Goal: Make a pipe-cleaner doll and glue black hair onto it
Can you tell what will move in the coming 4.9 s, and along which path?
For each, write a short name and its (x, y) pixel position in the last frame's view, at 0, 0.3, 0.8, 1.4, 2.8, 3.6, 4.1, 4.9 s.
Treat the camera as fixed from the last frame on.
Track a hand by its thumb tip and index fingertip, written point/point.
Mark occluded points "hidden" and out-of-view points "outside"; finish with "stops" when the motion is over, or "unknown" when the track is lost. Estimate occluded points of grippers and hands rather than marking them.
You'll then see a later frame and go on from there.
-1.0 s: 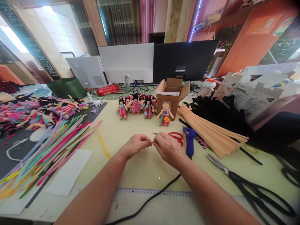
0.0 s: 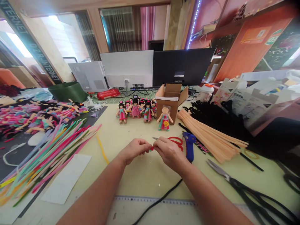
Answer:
small pink pipe-cleaner coil: (152, 148) (152, 151) (152, 149) (154, 144) (149, 141) (183, 172) (225, 194) outside
large black-handled scissors: (241, 188) (241, 188) (241, 188) (241, 188) (241, 188) (234, 182) (256, 196) (254, 222)
left hand: (152, 146)/(151, 150) (152, 152)/(151, 153) (152, 148)/(150, 150) (152, 143)/(152, 145) (149, 141)/(147, 141) (188, 175)/(181, 171) (231, 197)/(218, 189) outside
right hand: (155, 146)/(155, 150) (154, 148)/(153, 152) (156, 147)/(155, 151) (155, 146)/(158, 147) (184, 147)/(186, 150) outside/(262, 207) outside outside

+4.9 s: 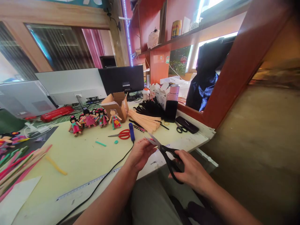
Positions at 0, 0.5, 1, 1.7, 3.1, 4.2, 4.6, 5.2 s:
small pink pipe-cleaner coil: (152, 141) (155, 143) (157, 145) (161, 148) (166, 155) (127, 144) (113, 141) (103, 136)
large black-handled scissors: (166, 154) (168, 154) (171, 157) (176, 162) (182, 172) (167, 153) (158, 141) (145, 139)
left hand: (153, 140)/(152, 140) (156, 142)/(155, 140) (159, 144)/(158, 142) (165, 148)/(165, 147) (171, 157)/(171, 156) (126, 143)/(125, 143) (113, 140)/(114, 141) (102, 136)/(103, 138)
right hand: (171, 173)/(172, 155) (171, 172)/(174, 159) (173, 172)/(177, 165) (178, 179)/(185, 173) (184, 186)/(192, 189) (173, 161)/(173, 157) (165, 143)/(162, 142) (145, 134)/(143, 137)

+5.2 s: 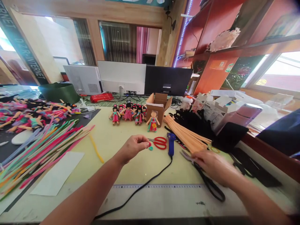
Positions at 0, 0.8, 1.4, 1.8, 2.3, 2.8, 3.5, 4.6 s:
small pink pipe-cleaner coil: (150, 144) (143, 144) (143, 146) (144, 145) (144, 142) (144, 141) (137, 135) (134, 132)
large black-handled scissors: (200, 169) (194, 161) stops
blue hot glue gun: (171, 142) (171, 142) (171, 142) (171, 142) (171, 142) (171, 142) (172, 141) (151, 138)
left hand: (150, 145)/(149, 146) (141, 145)/(142, 146) (143, 146)/(142, 148) (144, 144)/(143, 147) (145, 143)/(143, 146) (145, 142)/(143, 144) (137, 134)/(136, 135) (135, 131)/(134, 133)
right hand: (196, 160)/(191, 162) (146, 144)/(145, 147) (147, 145)/(145, 148) (147, 144)/(146, 147) (148, 143)/(147, 147) (148, 142)/(148, 145) (168, 141)/(173, 142) (145, 139)/(150, 144)

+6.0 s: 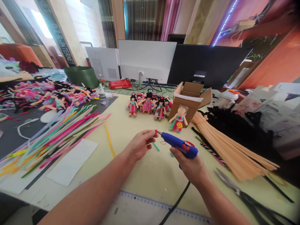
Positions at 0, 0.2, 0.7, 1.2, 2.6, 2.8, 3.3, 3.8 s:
small pink pipe-cleaner coil: (156, 133) (156, 132) (156, 132) (156, 132) (158, 135) (161, 137) (192, 192) hidden
blue hot glue gun: (180, 144) (180, 144) (180, 145) (180, 144) (213, 143) (210, 153) (219, 169) (219, 169)
small red-handled scissors: (187, 144) (187, 144) (187, 144) (187, 144) (187, 144) (187, 144) (187, 144) (180, 145)
right hand: (170, 147)/(176, 152) (171, 146)/(175, 151) (171, 146)/(175, 151) (171, 146)/(175, 151) (204, 143)/(202, 147) (203, 155)/(206, 153) (270, 208)/(244, 192) (175, 149)/(178, 143)

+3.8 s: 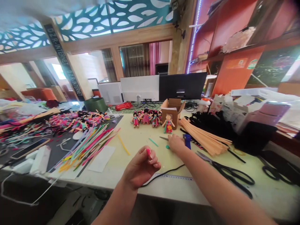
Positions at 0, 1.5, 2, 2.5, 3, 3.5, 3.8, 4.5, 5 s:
small pink pipe-cleaner coil: (149, 152) (142, 153) (145, 152) (149, 149) (149, 148) (149, 150) (147, 149) (148, 139) (154, 134)
small red-handled scissors: (169, 139) (158, 177) (161, 175) (162, 168) (161, 166) (163, 168) (163, 166) (169, 140) (163, 135)
left hand: (148, 150)/(147, 156) (144, 152)/(142, 155) (147, 151)/(145, 153) (148, 148)/(147, 149) (149, 149)/(148, 148) (148, 150)/(148, 150) (147, 149)/(146, 149) (148, 139)/(147, 139) (154, 133)/(153, 134)
right hand: (167, 143)/(168, 138) (160, 173)/(151, 162) (163, 171)/(153, 161) (163, 170)/(155, 156) (163, 170)/(156, 154) (163, 171)/(156, 154) (165, 172)/(156, 155) (168, 141)/(165, 139) (163, 137)/(158, 134)

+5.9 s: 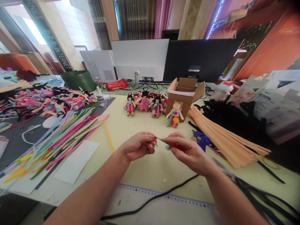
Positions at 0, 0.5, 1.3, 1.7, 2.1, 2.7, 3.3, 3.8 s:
small red-handled scissors: (171, 144) (169, 144) (165, 143) stops
left hand: (155, 139)/(154, 140) (153, 138)/(151, 138) (150, 135)/(151, 136) (151, 135)/(150, 135) stops
right hand: (172, 147)/(161, 141) (170, 147)/(160, 139) (167, 147)/(157, 137) stops

